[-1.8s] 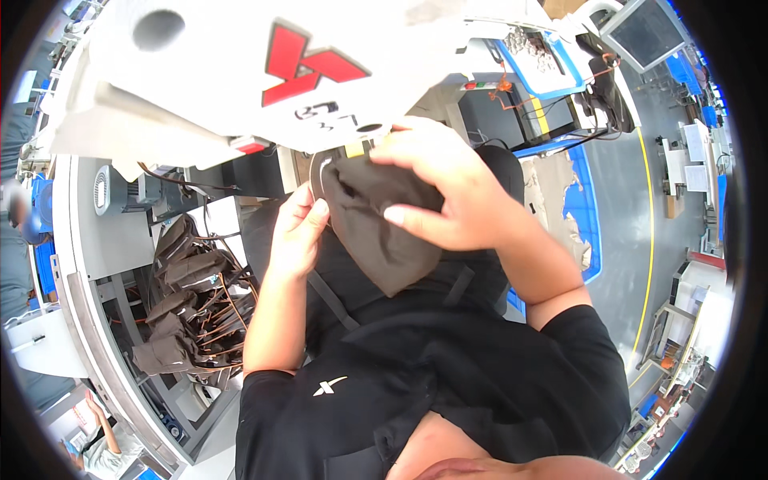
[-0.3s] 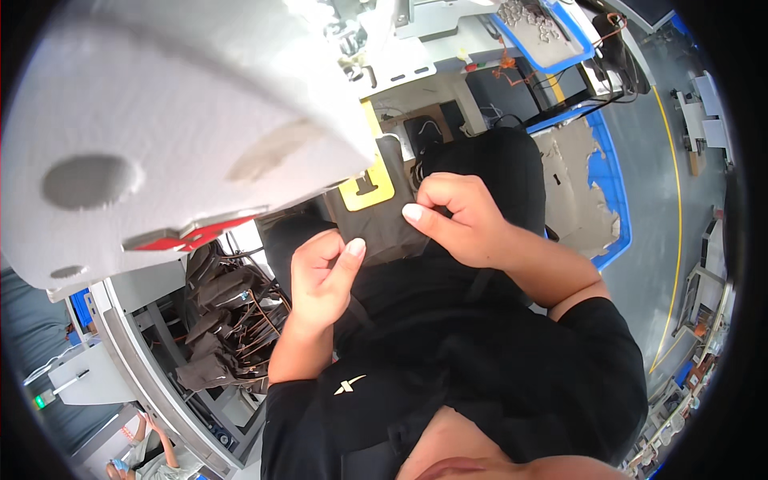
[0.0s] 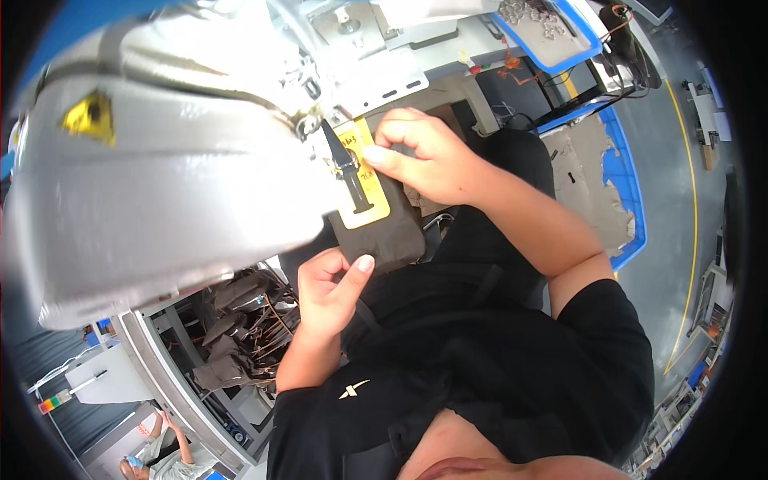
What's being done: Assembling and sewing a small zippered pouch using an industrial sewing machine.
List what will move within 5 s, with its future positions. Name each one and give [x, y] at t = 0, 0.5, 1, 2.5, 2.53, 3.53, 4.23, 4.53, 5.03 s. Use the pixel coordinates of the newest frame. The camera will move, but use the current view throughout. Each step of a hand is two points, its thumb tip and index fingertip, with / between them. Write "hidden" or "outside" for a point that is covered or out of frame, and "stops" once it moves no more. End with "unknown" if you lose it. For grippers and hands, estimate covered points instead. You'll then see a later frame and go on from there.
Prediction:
dark zippered pouch with plaid lining: [382, 228] [385, 230] hidden [383, 232] [383, 232] [376, 240] [374, 233] [370, 232] [370, 238]
left hand: [367, 259]/[357, 283] [363, 271]/[356, 289] [330, 265]/[319, 283] [316, 198]/[316, 197] [316, 195]/[316, 194] [344, 181]/[342, 171] [342, 172]/[340, 160] [327, 167]/[312, 150] [342, 177]/[333, 155]
right hand: [370, 157]/[390, 154] [358, 156]/[388, 162] [379, 173]/[411, 169] [354, 152]/[355, 137] [360, 161]/[362, 146] [394, 213]/[381, 194] [391, 208]/[375, 192] [389, 212]/[374, 194] [386, 226]/[372, 205]

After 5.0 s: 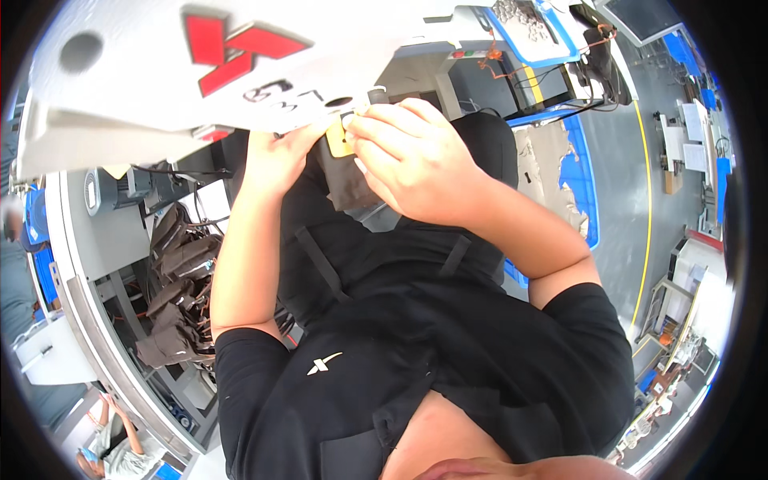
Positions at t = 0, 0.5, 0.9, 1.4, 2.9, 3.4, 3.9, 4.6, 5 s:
dark zippered pouch with plaid lining: [349, 178] [345, 180] [349, 182] [344, 171] [336, 182] [331, 182] [327, 187] [331, 153] [340, 157]
left hand: [325, 120]/[320, 98] [318, 131]/[322, 112] [324, 127]/[328, 106] [314, 123]/[311, 118] [319, 130]/[327, 110] [311, 132]/[319, 113] [305, 138]/[313, 116] [295, 103]/[298, 94] [303, 118]/[310, 108]
right hand: [368, 166]/[358, 141] [365, 170]/[357, 144] [370, 172]/[360, 146] [378, 179]/[366, 145] [358, 193]/[359, 169] [355, 199]/[355, 176] [353, 201]/[353, 180] [360, 183]/[360, 161] [367, 186]/[362, 153]

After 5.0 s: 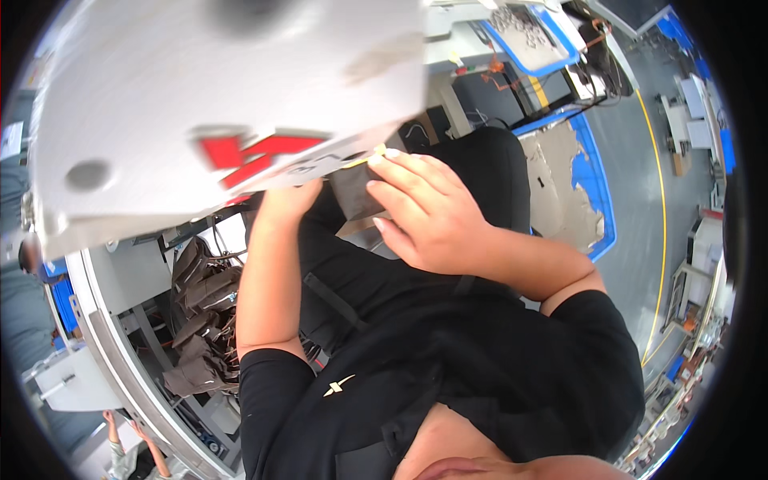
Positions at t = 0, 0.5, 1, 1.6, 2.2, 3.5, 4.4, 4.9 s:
dark zippered pouch with plaid lining: [356, 192] [385, 193] [389, 200] [408, 263] [414, 284] [398, 278] [333, 284] [359, 298]
left hand: [316, 154]/[322, 143] [373, 220]/[351, 187] [393, 233]/[384, 211] [418, 313]/[411, 300] [430, 336]/[426, 326] [404, 341]/[394, 312] [288, 298]/[282, 302] [294, 320]/[284, 257]
right hand: [386, 220]/[378, 189] [410, 189]/[432, 198] [417, 198]/[445, 213] [481, 44]/[482, 40] [456, 181]/[426, 171] [417, 233]/[417, 229] [397, 293]/[395, 288] [410, 352]/[424, 332]

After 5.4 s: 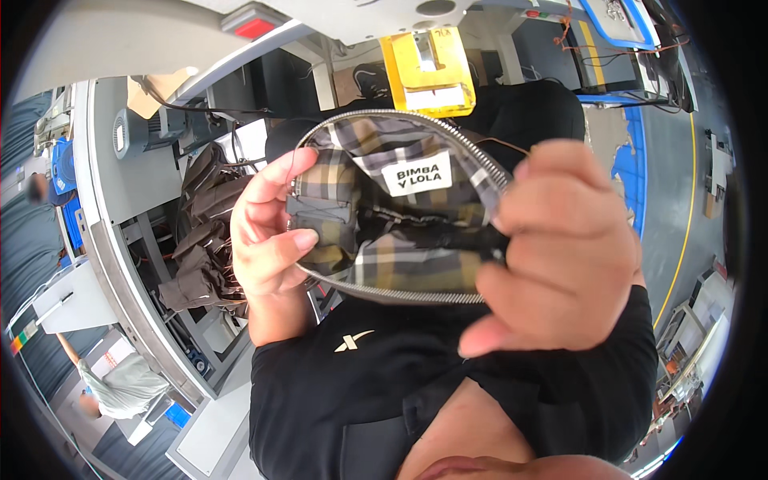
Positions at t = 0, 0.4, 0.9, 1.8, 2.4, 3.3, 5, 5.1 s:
dark zippered pouch with plaid lining: [396, 210] [385, 193] [403, 181] [413, 178] [409, 193] [411, 186] [265, 212] [253, 219]
left hand: [308, 245]/[305, 151] [330, 235]/[324, 156] [360, 175]/[347, 152] [367, 167]/[349, 138] [401, 177]/[401, 133] [353, 177]/[337, 129] [259, 218]/[256, 208] [254, 218]/[246, 213]
right hand: [460, 317]/[490, 274] [399, 244]/[414, 220] [390, 265]/[405, 257] [406, 249]/[415, 240] [418, 237]/[433, 234] [492, 157]/[509, 153] [335, 252]/[313, 239] [334, 266]/[310, 255]

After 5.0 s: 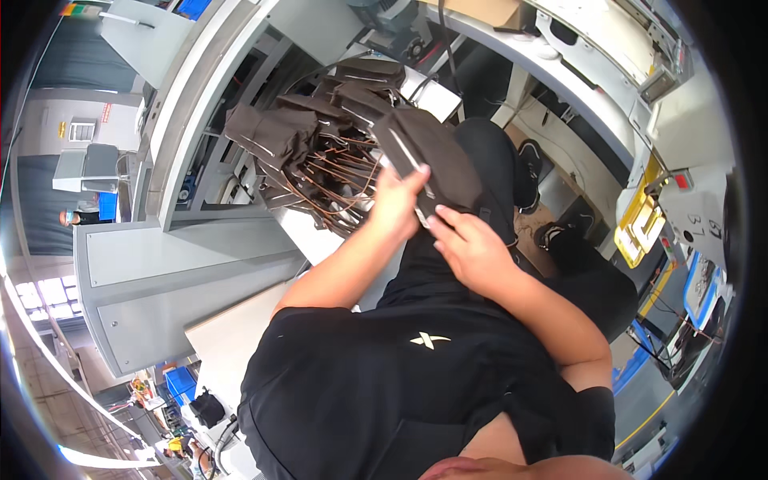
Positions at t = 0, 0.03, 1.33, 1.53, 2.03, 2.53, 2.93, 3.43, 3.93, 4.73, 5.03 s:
black strap with orange edges: hidden hidden hidden hidden [708, 285] [598, 283] [594, 264] [578, 296] [596, 281] [586, 290] [585, 283]
left hand: [418, 160]/[415, 149] [412, 155]/[404, 143] [273, 132]/[263, 126] [301, 98]/[287, 89] [483, 171]/[485, 160] [602, 254]/[608, 256] [591, 225]/[595, 224] [595, 260]/[605, 243] [588, 283]/[603, 264] [592, 283]/[600, 276] [596, 275]/[602, 268]
right hand: [446, 244]/[444, 220] [437, 253]/[432, 228] [688, 262]/[686, 261] [701, 290]/[700, 291] [702, 292]/[700, 298] [601, 328]/[599, 329] [589, 311]/[606, 291] [563, 322]/[575, 305] [588, 296]/[601, 290] [569, 306]/[582, 310] [563, 307]/[578, 306]

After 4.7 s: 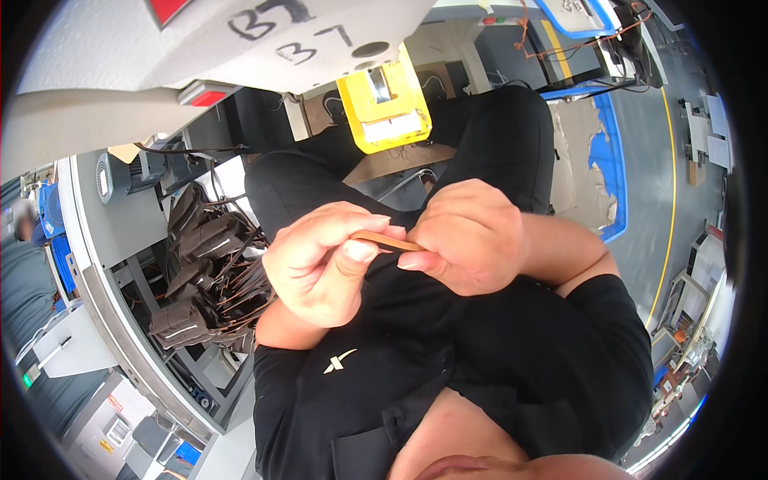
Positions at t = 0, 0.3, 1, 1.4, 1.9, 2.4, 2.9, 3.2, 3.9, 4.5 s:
black strap with orange edges: [388, 241] [380, 237] [386, 219] [437, 164] [383, 86] [379, 79] [377, 80] [375, 81] [351, 42] [350, 52]
left hand: [369, 245]/[379, 219] [358, 240]/[369, 212] [367, 222]/[370, 193] [403, 228]/[416, 224] [405, 148]/[381, 99] [380, 146]/[385, 89] [363, 139]/[375, 88] [368, 138]/[385, 86] [356, 134]/[365, 89] [356, 143]/[367, 95]
right hand: [395, 268]/[424, 244] [397, 268]/[419, 241] [410, 262]/[406, 229] [428, 173]/[414, 157] [379, 50]/[366, 29] [379, 49]/[374, 36] [378, 57]/[375, 44] [370, 49]/[372, 36] [384, 85]/[381, 72] [563, 9]/[561, 6]

